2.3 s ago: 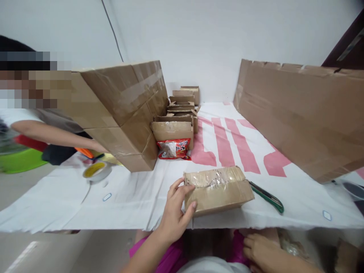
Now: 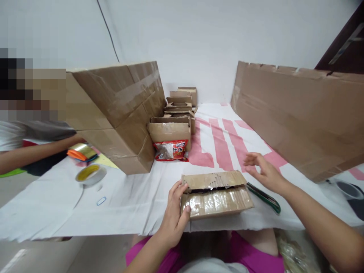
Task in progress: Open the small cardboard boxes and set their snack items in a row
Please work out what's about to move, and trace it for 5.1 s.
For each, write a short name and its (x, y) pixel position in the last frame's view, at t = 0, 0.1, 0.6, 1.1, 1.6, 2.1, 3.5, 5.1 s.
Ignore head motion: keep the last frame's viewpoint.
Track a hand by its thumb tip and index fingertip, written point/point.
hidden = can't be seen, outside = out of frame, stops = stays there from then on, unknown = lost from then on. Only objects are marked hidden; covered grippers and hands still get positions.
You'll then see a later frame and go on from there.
small taped cardboard box: (216, 195) (217, 195) (218, 195) (218, 196) (217, 199) (210, 198) (209, 201) (218, 204)
left hand: (186, 205)/(187, 186) (186, 204)/(187, 186) (187, 204)/(188, 186) (187, 206)/(188, 187) (186, 205)/(186, 185) (187, 204)/(182, 183) (187, 205)/(185, 187) (196, 242)/(199, 221)
right hand: (246, 167)/(246, 156) (261, 168)/(261, 162) (293, 213)/(290, 209) (295, 197)/(293, 196) (220, 183)/(222, 183) (214, 183)/(216, 188) (196, 186)/(191, 174) (225, 164)/(226, 168)

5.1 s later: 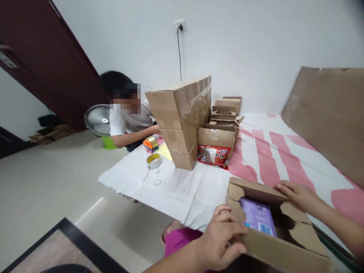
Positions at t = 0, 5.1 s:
small taped cardboard box: (270, 227) (222, 173)
purple tissue pack: (258, 218) (280, 258)
left hand: (250, 258)/(252, 236) (235, 253)/(247, 235)
right hand: (277, 183)/(277, 190) (282, 256)/(275, 233)

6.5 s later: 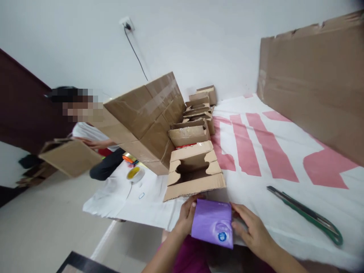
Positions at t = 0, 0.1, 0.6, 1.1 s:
purple tissue pack: (213, 223) (213, 223) (201, 198) (197, 185)
left hand: (195, 201)/(202, 197) (194, 202)/(202, 195) (197, 203)/(184, 185) (194, 190)/(181, 178)
right hand: (233, 223)/(229, 205) (231, 232)/(229, 204) (228, 225)/(223, 205) (230, 230)/(225, 218)

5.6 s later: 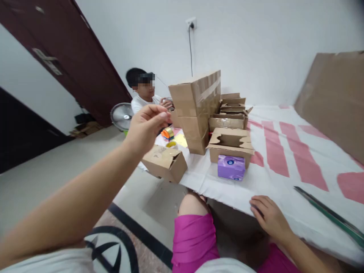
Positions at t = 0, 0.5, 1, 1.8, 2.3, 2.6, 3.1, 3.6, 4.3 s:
small cardboard box with handwriting: (165, 163) (164, 163) (183, 174) (257, 201) (259, 201) stops
green utility knife: (330, 215) (330, 215) (330, 215) (330, 215) (317, 205) (317, 203) (269, 177) (269, 183) (310, 197)
left hand: (164, 113)/(160, 114) (146, 151)/(149, 152) (165, 166)/(166, 163) (231, 192)/(230, 176) (231, 194)/(230, 176) (231, 196)/(231, 177) stops
right hand: (253, 207)/(249, 202) (252, 207)/(249, 203) (251, 208)/(247, 201) (299, 231)/(299, 204) (325, 212)/(323, 204) (323, 208)/(319, 199) (286, 185)/(270, 175) (278, 190)/(263, 183) (342, 201)/(306, 196)

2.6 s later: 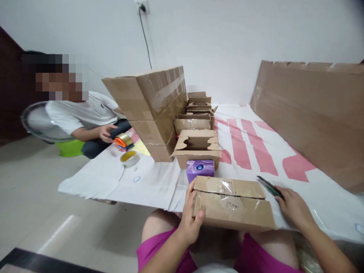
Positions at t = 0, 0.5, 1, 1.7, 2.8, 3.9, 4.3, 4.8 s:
green utility knife: (273, 190) (235, 183) (235, 190) (269, 195) (255, 192) (275, 197) hidden hidden
right hand: (278, 193)/(274, 185) (250, 189)/(236, 182) (243, 198)/(230, 192) (292, 196)/(267, 195) (272, 196)/(252, 193) (274, 195)/(269, 188) (243, 206)/(236, 190) (231, 185)/(231, 188)

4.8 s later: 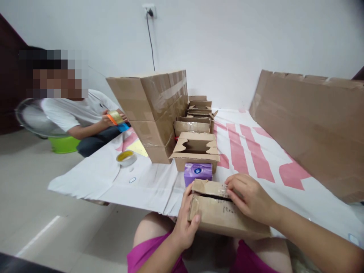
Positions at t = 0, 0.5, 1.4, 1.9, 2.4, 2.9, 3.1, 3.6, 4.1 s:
small cardboard box with handwriting: (227, 210) (228, 210) (228, 208) (229, 208) (229, 209) (229, 210) (229, 211) (228, 216) (227, 221)
right hand: (229, 190)/(228, 193) (231, 195)/(232, 201) (238, 182)/(238, 188) (241, 180)/(236, 183) (244, 179)/(236, 179) (245, 178)/(236, 177) (244, 178)/(235, 178) (242, 181)/(233, 179) (242, 184)/(234, 181)

